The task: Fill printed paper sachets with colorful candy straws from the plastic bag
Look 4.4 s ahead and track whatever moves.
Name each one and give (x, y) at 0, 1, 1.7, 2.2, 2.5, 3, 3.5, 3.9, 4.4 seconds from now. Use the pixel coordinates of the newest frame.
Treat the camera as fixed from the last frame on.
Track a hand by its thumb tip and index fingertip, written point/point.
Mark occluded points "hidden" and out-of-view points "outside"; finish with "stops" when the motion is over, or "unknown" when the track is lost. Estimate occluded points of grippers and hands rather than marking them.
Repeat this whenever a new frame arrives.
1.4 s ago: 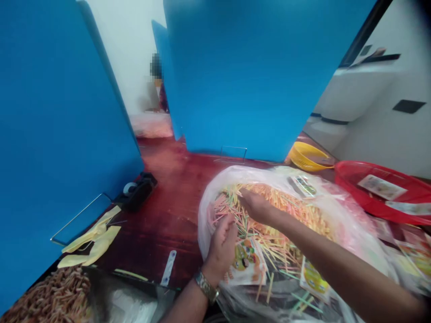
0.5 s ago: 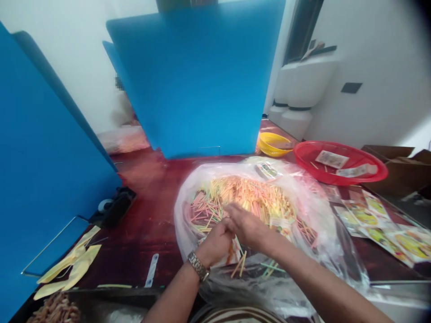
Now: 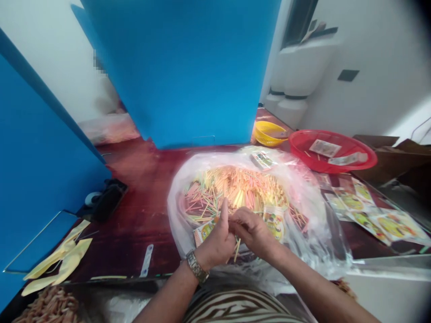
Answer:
printed paper sachet: (205, 235) (216, 235) (221, 230) (221, 233) (221, 231) (222, 233) (224, 237) (224, 240) (222, 240)
bunch of candy straws: (230, 222) hidden (238, 199) (226, 218) (229, 210) (241, 210) (239, 209) (234, 217) (234, 217)
left hand: (232, 232)/(225, 198) (214, 217)/(216, 221) (220, 220)/(223, 228) (221, 220)/(227, 225) (222, 219)/(229, 224) (222, 222)/(226, 231) (224, 225)/(228, 234) (224, 226)/(228, 235) (221, 229)/(224, 239)
right hand: (235, 223)/(232, 227) (229, 239)/(229, 240) (246, 208)/(235, 203) (243, 224)/(227, 225) (245, 220)/(227, 214) (248, 213)/(243, 212) (246, 207)/(244, 208) (240, 214)/(239, 214) (241, 213)/(238, 213)

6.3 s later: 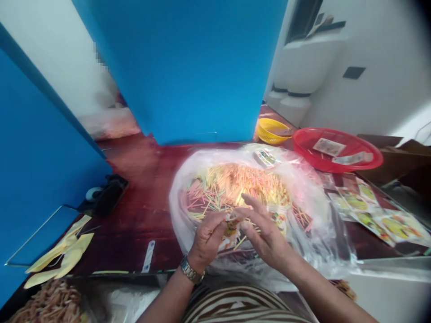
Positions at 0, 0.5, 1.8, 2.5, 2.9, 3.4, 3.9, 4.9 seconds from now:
printed paper sachet: (230, 230) (274, 236) hidden hidden hidden hidden hidden hidden
printed paper sachet: hidden (218, 237) (218, 237) (218, 237) (225, 234) (225, 233) (220, 228) (219, 231)
left hand: (226, 225)/(235, 217) (234, 239)/(233, 239) (219, 199)/(220, 195) (234, 214)/(231, 214) (226, 227)/(219, 216) (218, 217)/(220, 218) (222, 214)/(222, 222) (214, 220)/(215, 220)
right hand: (243, 224)/(235, 215) (254, 208)/(250, 204) (213, 203)/(209, 190) (220, 207)/(218, 213) (252, 221)/(249, 229) (234, 220)/(234, 229) (243, 211)/(228, 212) (217, 196)/(217, 199)

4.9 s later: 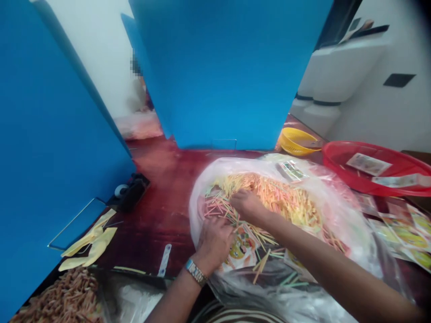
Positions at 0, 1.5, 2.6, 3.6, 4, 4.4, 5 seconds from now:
printed paper sachet: (241, 246) (254, 258) (243, 244) (242, 239) (244, 238) (248, 240) (251, 240)
bunch of candy straws: hidden (260, 223) (248, 222) (259, 212) (258, 212) (254, 220) (258, 226)
right hand: (237, 206)/(237, 209) (259, 222)/(256, 208) (256, 226)/(256, 234) (269, 216)/(263, 216) (270, 220)/(257, 215) (266, 225)/(256, 227) (266, 230)/(252, 226)

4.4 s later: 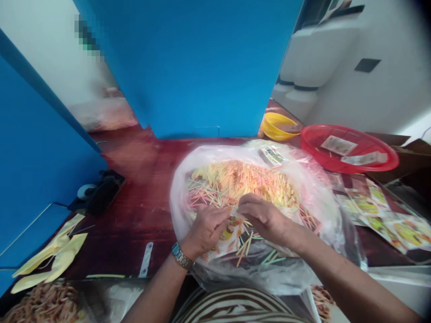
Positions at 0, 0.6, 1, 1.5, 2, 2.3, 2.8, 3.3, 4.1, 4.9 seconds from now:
printed paper sachet: (230, 231) (233, 231) (231, 225) (232, 227) (237, 231) (236, 234) (242, 233) (251, 233) (266, 248) (266, 248)
left hand: (231, 222)/(236, 219) (231, 223)/(239, 214) (223, 219)/(229, 207) (228, 225)/(236, 212) (233, 225)/(241, 214) (232, 232)/(242, 220) (237, 232)/(247, 220) (238, 232)/(243, 217) (227, 244)/(226, 231) (236, 216)/(238, 217)
right hand: (247, 215)/(236, 218) (245, 221)/(232, 219) (255, 215)/(257, 221) (257, 214)/(258, 219) (245, 217)/(241, 212) (255, 229)/(250, 202) (263, 223)/(255, 203) (269, 230)/(260, 215) unknown

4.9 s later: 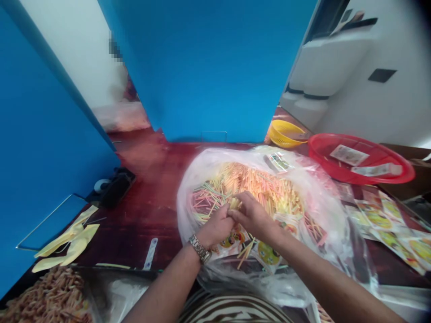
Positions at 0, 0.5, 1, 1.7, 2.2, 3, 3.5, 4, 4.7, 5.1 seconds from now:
printed paper sachet: (233, 240) (231, 235) (234, 234) (232, 237) (229, 237) (229, 234) (235, 235) (264, 242) (263, 247) (263, 247)
bunch of candy straws: (234, 204) (252, 219) (248, 218) (241, 216) (240, 214) (232, 215) hidden hidden hidden hidden
left hand: (239, 218)/(241, 219) (231, 220)/(226, 211) (231, 225)/(231, 219) (229, 223)/(222, 231) (229, 224)/(223, 233) (227, 223)/(232, 224) (231, 229)/(241, 220) (198, 193)/(197, 193) (197, 199)/(201, 188) (224, 199)/(227, 195)
right hand: (232, 210)/(233, 206) (262, 227)/(258, 236) (245, 236)/(241, 239) (250, 225)/(243, 227) (256, 218)/(247, 217) (249, 224)/(235, 222) (252, 232)/(240, 214) (255, 210)/(251, 208) (214, 177)/(216, 180) (228, 194)/(228, 198)

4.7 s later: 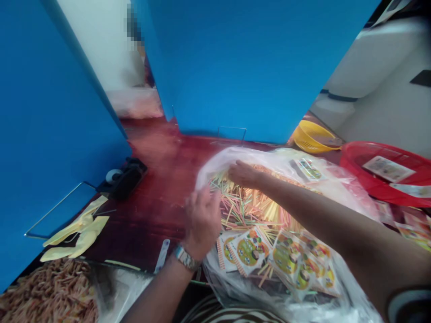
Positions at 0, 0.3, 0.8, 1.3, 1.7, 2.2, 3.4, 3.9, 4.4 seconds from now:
printed paper sachet: (249, 250) (249, 250) (249, 250) (249, 250) (249, 250) (256, 250) (257, 246) (265, 249) (281, 255)
bunch of candy straws: hidden (251, 190) (239, 201) hidden hidden hidden (296, 232) (287, 237) hidden
left hand: (219, 203)/(223, 191) (251, 207)/(252, 201) (233, 189)/(240, 192) (260, 222)/(260, 220) (266, 234)/(265, 229) (256, 246)/(244, 232) (257, 229)/(255, 236) (260, 238)/(269, 231) (274, 247)/(281, 239)
right hand: (232, 177)/(234, 181) (254, 201)/(253, 205) (256, 215)/(247, 201) (247, 215)/(247, 221) (251, 222)/(248, 230) (279, 240)/(275, 251) (313, 239)/(305, 235) (319, 263)/(298, 240) (302, 248)/(289, 222)

